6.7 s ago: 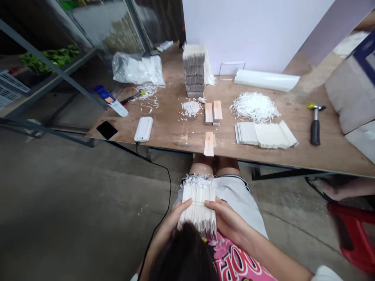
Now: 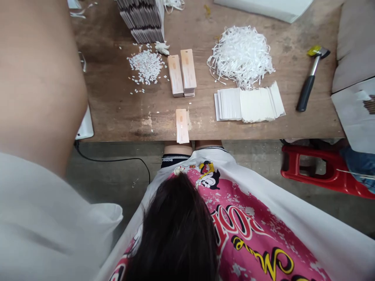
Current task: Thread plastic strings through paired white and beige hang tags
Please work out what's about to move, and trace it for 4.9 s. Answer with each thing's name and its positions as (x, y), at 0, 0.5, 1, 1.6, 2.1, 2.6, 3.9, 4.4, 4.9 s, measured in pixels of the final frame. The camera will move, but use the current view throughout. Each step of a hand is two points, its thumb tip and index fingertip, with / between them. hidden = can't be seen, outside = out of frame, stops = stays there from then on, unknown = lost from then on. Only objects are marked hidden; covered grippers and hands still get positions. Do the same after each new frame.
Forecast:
few beige hang tags: (182, 126) (182, 126) (182, 126) (182, 126) (182, 126) (182, 126) (181, 125) (179, 130) (161, 122)

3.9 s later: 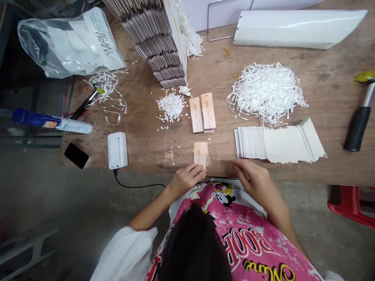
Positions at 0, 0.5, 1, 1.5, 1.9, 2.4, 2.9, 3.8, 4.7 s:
few beige hang tags: (200, 156) (198, 163) (181, 154) (203, 173) (203, 170) (184, 166) (163, 113) (168, 134) (146, 128)
left hand: (202, 176)/(206, 171) (188, 174)/(195, 170) (175, 162)/(175, 160) (189, 179)/(198, 168) (189, 180)/(197, 171) (178, 170)/(182, 166) (156, 118)/(157, 118) (166, 137)/(165, 138) (145, 131)/(145, 132)
right hand: (235, 168)/(228, 163) (207, 155)/(195, 152) (203, 169)/(198, 157) (213, 176)/(207, 173) (207, 173)/(203, 171) (192, 159)/(189, 156) (255, 163)/(248, 156) (256, 165)/(249, 161) (186, 90)/(188, 89)

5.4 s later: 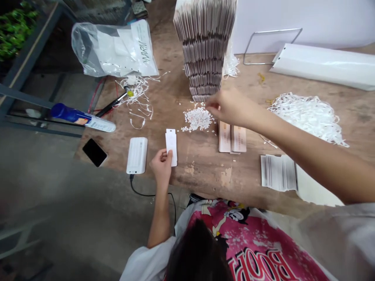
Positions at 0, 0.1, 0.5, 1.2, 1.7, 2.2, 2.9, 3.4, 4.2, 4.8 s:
few beige hang tags: (171, 147) (173, 148) (209, 142) (220, 135) (225, 130) (221, 132) (221, 130) (222, 129) (235, 131) (217, 115)
stack of beige tags: (224, 136) (224, 136) (224, 136) (224, 136) (236, 131) (229, 132) (227, 131) (228, 131) (241, 132) (241, 132)
stack of beige tags: (238, 138) (238, 138) (240, 134) (241, 133) (252, 133) (243, 133) (241, 132) (242, 133) (257, 133) (257, 133)
left hand: (172, 151)/(171, 152) (174, 152)/(173, 152) (208, 147)/(208, 145) (220, 146)/(223, 146) (228, 142)/(232, 140) (220, 141)/(224, 139) (220, 140)/(223, 141) (221, 141)/(221, 139) (235, 141)/(239, 139) (213, 127)/(214, 127)

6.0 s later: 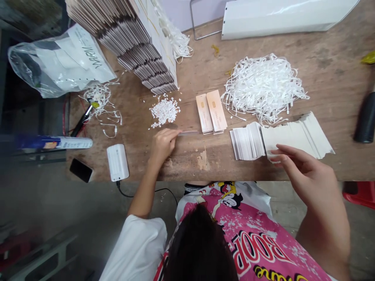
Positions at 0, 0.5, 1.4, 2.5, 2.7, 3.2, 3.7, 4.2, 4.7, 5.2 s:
few beige hang tags: (186, 133) (135, 103) (152, 99) (159, 98) (158, 101) (161, 96) (163, 99) (170, 92) (177, 80) (178, 95)
left hand: (175, 134)/(182, 131) (130, 109)/(130, 104) (140, 107)/(148, 102) (147, 103)/(154, 98) (146, 104)/(154, 100) (150, 102)/(158, 96) (151, 102)/(158, 97) (159, 97)/(165, 92) (176, 94)/(177, 88) (175, 107)/(176, 104)
right hand: (278, 156)/(274, 147) (283, 155)/(279, 146) (284, 157)/(281, 147) (285, 157)/(284, 147) (285, 156)/(283, 147) (284, 156)/(281, 147) stops

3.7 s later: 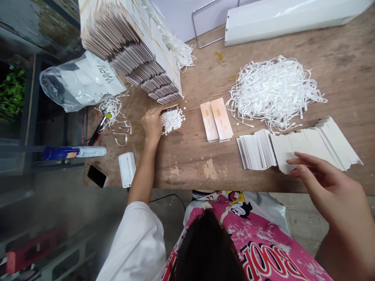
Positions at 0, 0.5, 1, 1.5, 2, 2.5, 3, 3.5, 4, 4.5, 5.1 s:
few beige hang tags: (169, 108) (175, 102) (182, 90) (183, 104) (187, 99) (183, 99) (154, 103) (152, 120) (156, 115) (160, 112) (149, 117)
left hand: (158, 112)/(165, 106) (165, 108)/(171, 102) (181, 103)/(182, 97) (180, 116)/(181, 112) (182, 107)/(183, 107) (176, 102)/(174, 107) (150, 112)/(153, 108) (156, 128)/(157, 123) (157, 125)/(159, 119) (154, 120)/(160, 113) unknown
right hand: (297, 167)/(294, 155) (297, 168)/(294, 156) (297, 169)/(293, 156) (299, 168)/(294, 156) (298, 168)/(293, 155) (297, 167)/(292, 155) (298, 167)/(294, 154) (297, 168)/(294, 157) (260, 139)/(256, 127) (178, 102)/(176, 103) (172, 102)/(176, 103)

